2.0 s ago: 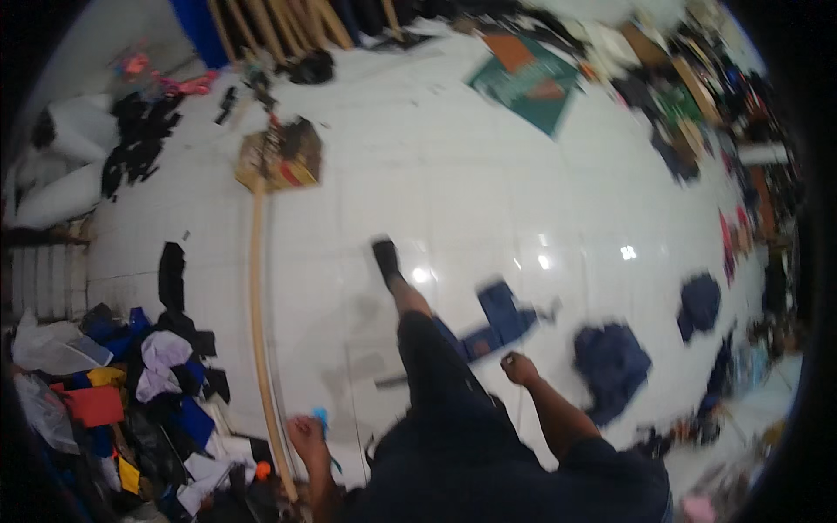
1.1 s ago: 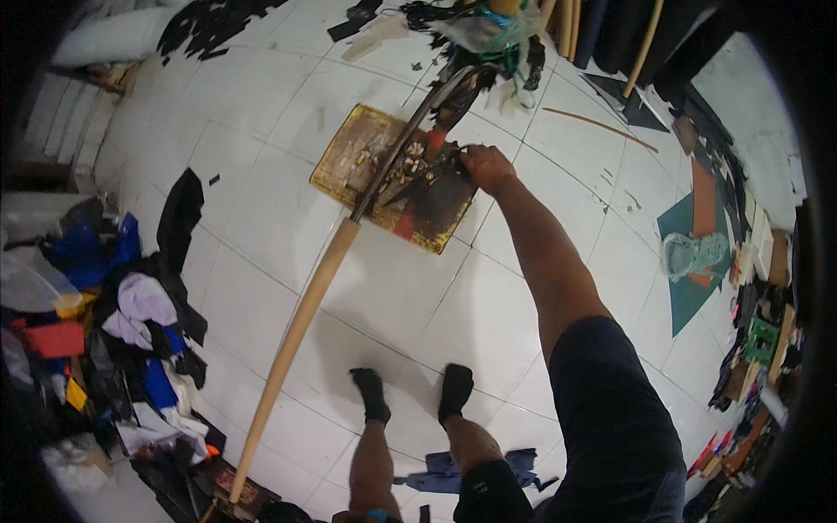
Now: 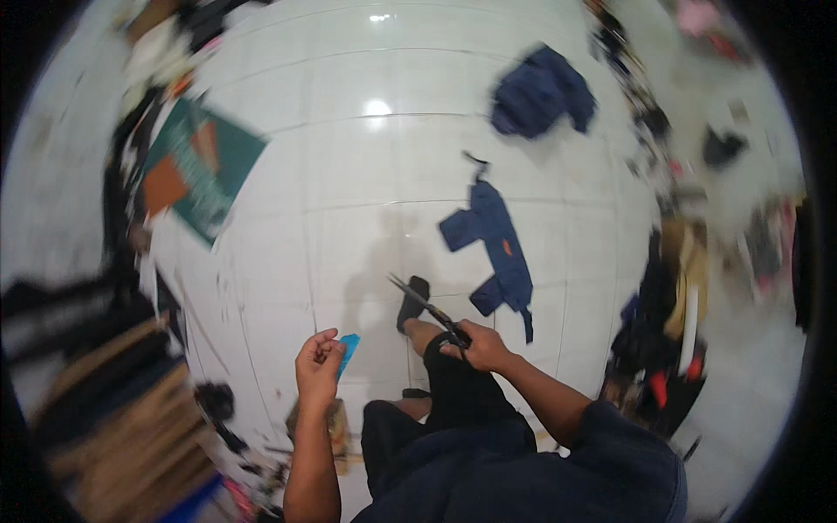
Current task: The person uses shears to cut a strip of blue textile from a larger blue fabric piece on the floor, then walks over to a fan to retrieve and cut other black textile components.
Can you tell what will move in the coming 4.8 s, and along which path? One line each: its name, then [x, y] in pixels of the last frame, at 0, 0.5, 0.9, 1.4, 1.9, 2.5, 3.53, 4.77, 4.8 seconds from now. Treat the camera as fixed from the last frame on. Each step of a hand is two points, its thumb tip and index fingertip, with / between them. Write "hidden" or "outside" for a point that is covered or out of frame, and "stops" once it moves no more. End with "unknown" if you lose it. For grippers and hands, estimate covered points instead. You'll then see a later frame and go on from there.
black tailor's shears: [435, 312] [507, 295] [511, 273] [513, 297] [454, 259] [454, 255] [454, 253] [495, 229] [495, 229]
long light blue strip: [347, 350] [441, 209] [464, 202] [462, 221] [470, 227] [471, 230] [450, 202] [464, 222] [464, 222]
left hand: [342, 345]/[335, 332] [449, 200]/[451, 201] [464, 198]/[468, 198] [461, 219]/[463, 218] [470, 225]/[475, 220] [470, 230]/[476, 224] [468, 225]/[463, 222] stops
right hand: [445, 348]/[461, 332] [490, 300]/[496, 308] [497, 278]/[504, 289] [497, 286]/[499, 294] [437, 264]/[436, 272] [435, 262]/[436, 270] [437, 264]/[444, 273] [473, 233]/[485, 244] [473, 233]/[485, 244]

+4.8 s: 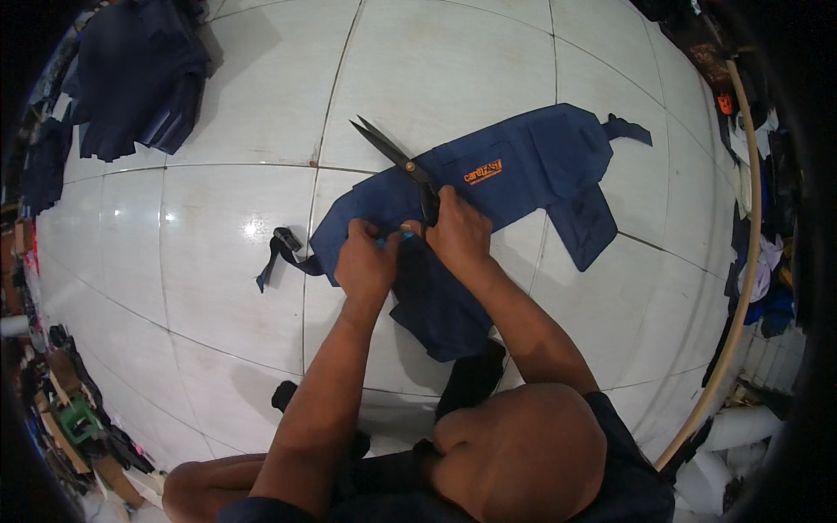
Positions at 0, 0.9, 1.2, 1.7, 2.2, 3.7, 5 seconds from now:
black tailor's shears: [411, 167] [480, 232] [467, 296] [452, 290] [447, 284] [440, 279] [393, 129]
long light blue strip: [381, 243] [353, 250] [365, 245] [372, 262] [374, 258] [360, 248] hidden
small light blue piece: hidden hidden hidden hidden hidden [387, 236] [383, 194]
left hand: [398, 235]/[371, 232] [357, 241]/[350, 224] [367, 247]/[361, 218] [377, 256]/[369, 207] [379, 253]/[374, 212] [370, 261]/[381, 233] [368, 257]/[367, 213]
right hand: [411, 226]/[445, 202] [463, 283]/[484, 271] [474, 343]/[487, 328] [464, 341]/[482, 320] [461, 336]/[480, 318] [460, 333]/[483, 309] [403, 190]/[419, 178]

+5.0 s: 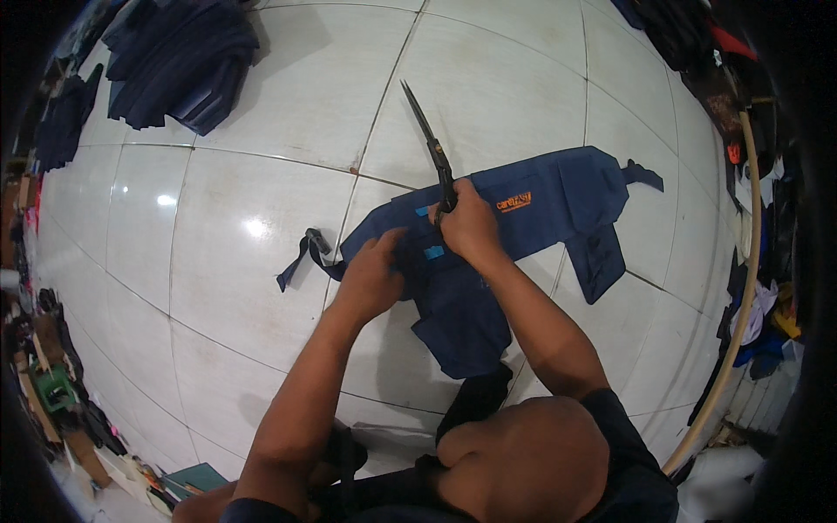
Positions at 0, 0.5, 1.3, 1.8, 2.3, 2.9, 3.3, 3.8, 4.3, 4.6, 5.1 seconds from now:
black tailor's shears: [435, 149] [442, 151] [493, 180] [460, 290] [428, 227] [473, 282] [464, 329] [451, 322] [449, 323] [447, 321] [442, 315]
long light blue strip: hidden [349, 285] [361, 265] [368, 300] [387, 313] [381, 289] [369, 307] [383, 288] [381, 292] [348, 297] [323, 320]
left hand: [397, 270]/[402, 227] [411, 263]/[419, 214] [373, 265]/[367, 228] [368, 304]/[358, 255] [390, 317]/[382, 264] [384, 292]/[383, 275] [380, 281]/[379, 263] [378, 284]/[374, 251] [378, 284]/[370, 249] [360, 278]/[358, 264] [375, 279]/[367, 286]
right hand: [437, 210]/[453, 200] [435, 207]/[456, 197] [469, 232]/[490, 235] [454, 342]/[468, 330] [403, 303]/[421, 287] [466, 334]/[482, 319] [471, 384]/[487, 360] [460, 379]/[479, 357] [459, 372]/[482, 359] [460, 370]/[487, 354] [459, 362]/[486, 344]

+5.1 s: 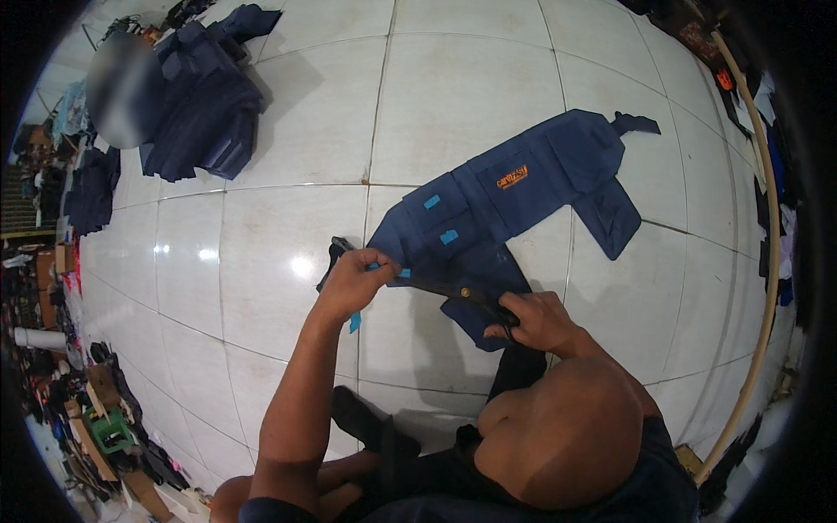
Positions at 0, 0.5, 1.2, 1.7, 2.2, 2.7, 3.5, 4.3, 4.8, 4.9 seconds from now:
black tailor's shears: [466, 293] [523, 287] [544, 276] [547, 264] [543, 244] [530, 288] [516, 284] [509, 284] stops
long light blue strip: [357, 311] [347, 283] [337, 249] [321, 223] [380, 260] [454, 251] stops
navy tool belt with orange logo: [496, 194] [496, 194] [500, 196] [486, 182] [472, 171] stops
small light blue piece: [404, 272] hidden hidden hidden [368, 198] stops
left hand: [396, 268]/[392, 276] [411, 246]/[405, 242] [410, 251]/[394, 227] [388, 230]/[374, 207] [392, 253]/[390, 231] [455, 241]/[447, 229] [453, 241]/[463, 218] [455, 246]/[466, 236] [451, 247]/[462, 225] [450, 247]/[461, 226]
right hand: [490, 335]/[513, 314] [529, 334]/[548, 315] [540, 321]/[559, 307] [539, 309]/[555, 303] [525, 293]/[536, 288] [536, 337]/[547, 322] [534, 334]/[548, 314] [529, 337]/[545, 319] [525, 336]/[538, 318] [524, 335]/[538, 319]

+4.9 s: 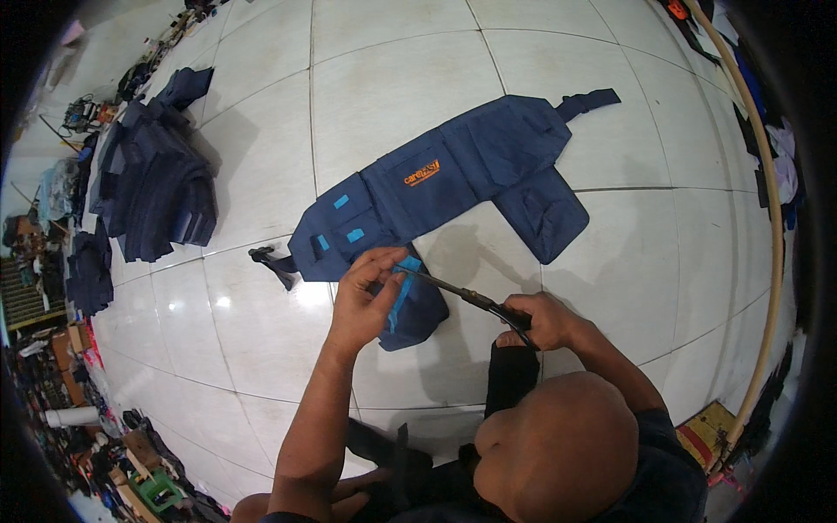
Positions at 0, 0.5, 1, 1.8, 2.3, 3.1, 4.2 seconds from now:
black tailor's shears: [471, 295] [472, 296] [482, 300] [539, 218] [596, 172] [521, 101] [556, 110]
long light blue strip: [402, 288] [402, 291] hidden hidden hidden [420, 154] hidden
small light blue piece: hidden [412, 269] [413, 275] [417, 154] hidden hidden [502, 145]
left hand: [398, 279]/[405, 255] [400, 282]/[406, 262] [392, 267]/[400, 270] [415, 158]/[413, 169] [506, 147]/[492, 149] [496, 151]/[469, 133] [433, 130]/[429, 133]
right hand: [498, 346]/[514, 324] [501, 344]/[519, 324] [508, 346]/[525, 321] [530, 265]/[550, 253] [578, 213]/[591, 214] [516, 152]/[545, 138] [542, 143]/[558, 140]

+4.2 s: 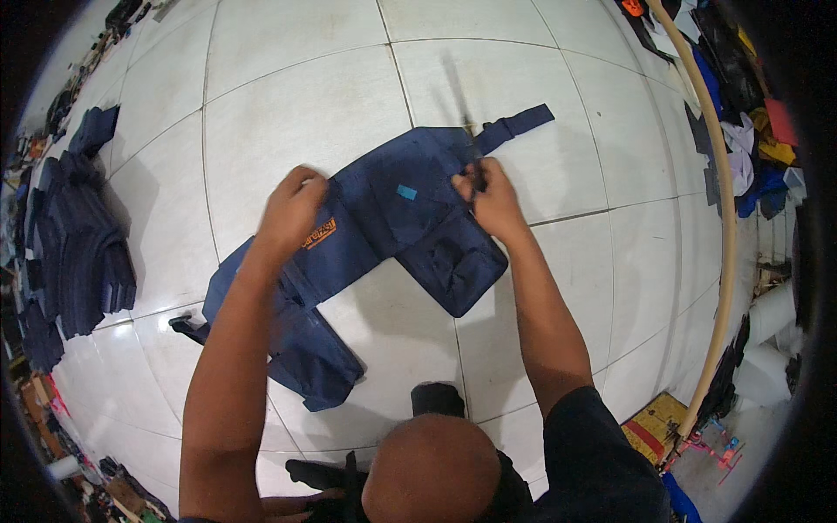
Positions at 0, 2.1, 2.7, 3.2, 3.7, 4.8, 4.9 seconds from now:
black tailor's shears: [469, 137] [388, 341] [388, 340] [390, 343] stops
long light blue strip: hidden [308, 337] [308, 338] [307, 359] [294, 386] [288, 398] [288, 398]
left hand: [321, 187]/[319, 186] [315, 345]/[304, 333] [318, 346]/[319, 324] [316, 354]/[319, 336] [309, 357]/[316, 337] [307, 371]/[320, 351] [306, 371]/[318, 347]
right hand: [451, 180]/[472, 171] [419, 388]/[436, 361] stops

